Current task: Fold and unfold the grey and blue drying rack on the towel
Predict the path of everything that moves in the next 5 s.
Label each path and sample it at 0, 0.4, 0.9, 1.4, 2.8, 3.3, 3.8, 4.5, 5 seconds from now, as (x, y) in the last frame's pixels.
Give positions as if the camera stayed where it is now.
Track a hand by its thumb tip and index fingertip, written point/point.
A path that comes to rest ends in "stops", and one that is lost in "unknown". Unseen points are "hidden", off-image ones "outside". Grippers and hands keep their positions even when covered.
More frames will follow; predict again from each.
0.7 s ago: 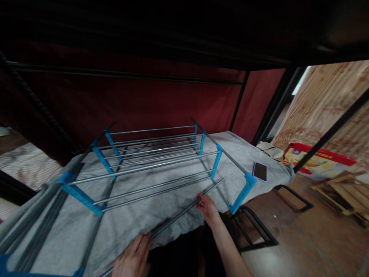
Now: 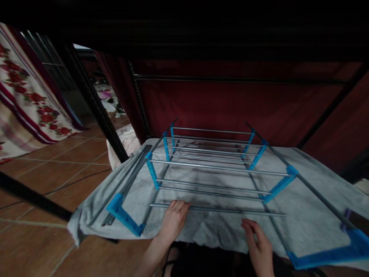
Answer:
grey and blue drying rack: (212, 169) (212, 169) (212, 169) (207, 164) hidden hidden (205, 160) stops
grey metal rod: (216, 210) (212, 202) (218, 193) (217, 184) (204, 188) (204, 187) (199, 187) (206, 184) (203, 180)
left hand: (186, 210)/(193, 207) (181, 203)/(189, 197) (150, 189)/(144, 183) (146, 171)/(152, 170) unknown
right hand: (243, 227)/(240, 221) (221, 208)/(212, 199) (218, 190)/(210, 184) (218, 185)/(209, 179) (214, 188)/(207, 182) (211, 187)/(206, 180) (198, 185)/(190, 180) (181, 182)/(176, 176) (170, 181)/(168, 182)

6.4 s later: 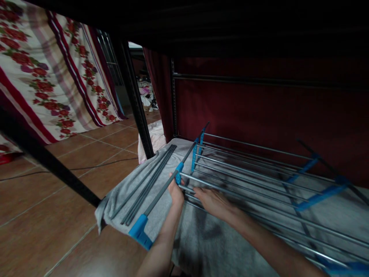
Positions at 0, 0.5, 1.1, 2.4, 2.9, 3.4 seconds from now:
grey and blue drying rack: (239, 185) (241, 185) (244, 186) stops
left hand: (171, 173)/(181, 183) (172, 170)/(180, 180) (179, 170)/(185, 180) (158, 247)/(160, 237) (153, 211)/(153, 202) (161, 214)/(158, 204)
right hand: (196, 197)/(194, 197) (193, 201)/(192, 201) (198, 196)/(196, 195) (204, 195)/(196, 187) (203, 196)/(196, 188) (206, 198)/(198, 188)

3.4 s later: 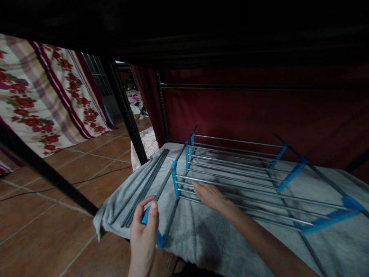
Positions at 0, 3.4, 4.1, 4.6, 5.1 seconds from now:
grey and blue drying rack: (229, 178) (233, 177) (232, 183) (227, 180) (222, 176)
left hand: (156, 203)/(154, 199) (183, 178)/(185, 179) (187, 179)/(187, 178) (169, 182)/(174, 180) (181, 187)/(179, 186)

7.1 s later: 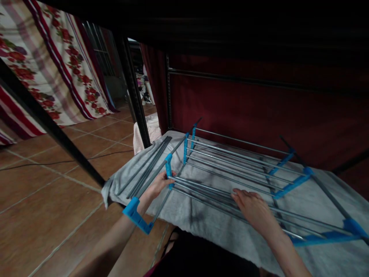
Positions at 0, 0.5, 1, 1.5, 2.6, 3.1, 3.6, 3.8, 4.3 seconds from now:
grey metal rod: (242, 200) (237, 191) (241, 192) (242, 195) (235, 195) (237, 199) stops
left hand: (175, 182)/(175, 176) (174, 180)/(175, 172) (175, 178)/(175, 174) (175, 177)/(173, 174) (169, 164)/(176, 173) (170, 166)/(176, 175) stops
right hand: (235, 197)/(232, 195) (231, 192)/(228, 189) (231, 194)/(228, 191) (226, 201)/(222, 193) (215, 193)/(206, 186) (213, 193)/(205, 188) (210, 192)/(206, 189) (208, 192)/(207, 188) (207, 191)/(207, 192)

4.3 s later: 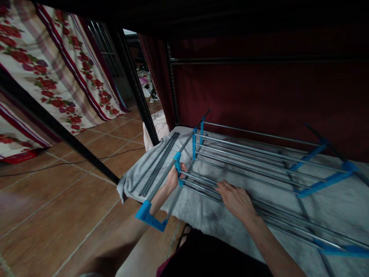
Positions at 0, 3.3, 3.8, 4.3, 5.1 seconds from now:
grey and blue drying rack: (241, 173) (241, 167) (241, 165) (247, 169) (240, 165)
grey metal rod: (251, 200) (264, 194) stops
right hand: (218, 189)/(218, 190) (291, 244)/(281, 239) (335, 249)/(349, 241) outside outside

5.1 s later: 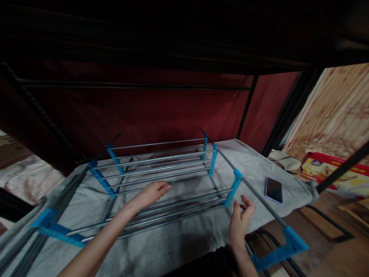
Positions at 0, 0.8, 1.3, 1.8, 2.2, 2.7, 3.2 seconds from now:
grey metal rod: (164, 202) (168, 197) (160, 183) (163, 179) (161, 185) (159, 192) (156, 195)
left hand: (171, 188)/(167, 197) (172, 202)/(173, 202) (173, 184)/(174, 185) (176, 176)/(177, 174) (177, 182)/(177, 180) (180, 189)/(180, 186) (181, 191)/(182, 191)
right hand: (236, 203)/(239, 197) (210, 227)/(206, 225) (210, 226)/(206, 224) (212, 225)/(206, 223) (221, 215)/(217, 211) (239, 193)/(241, 182) (234, 192)/(241, 180)

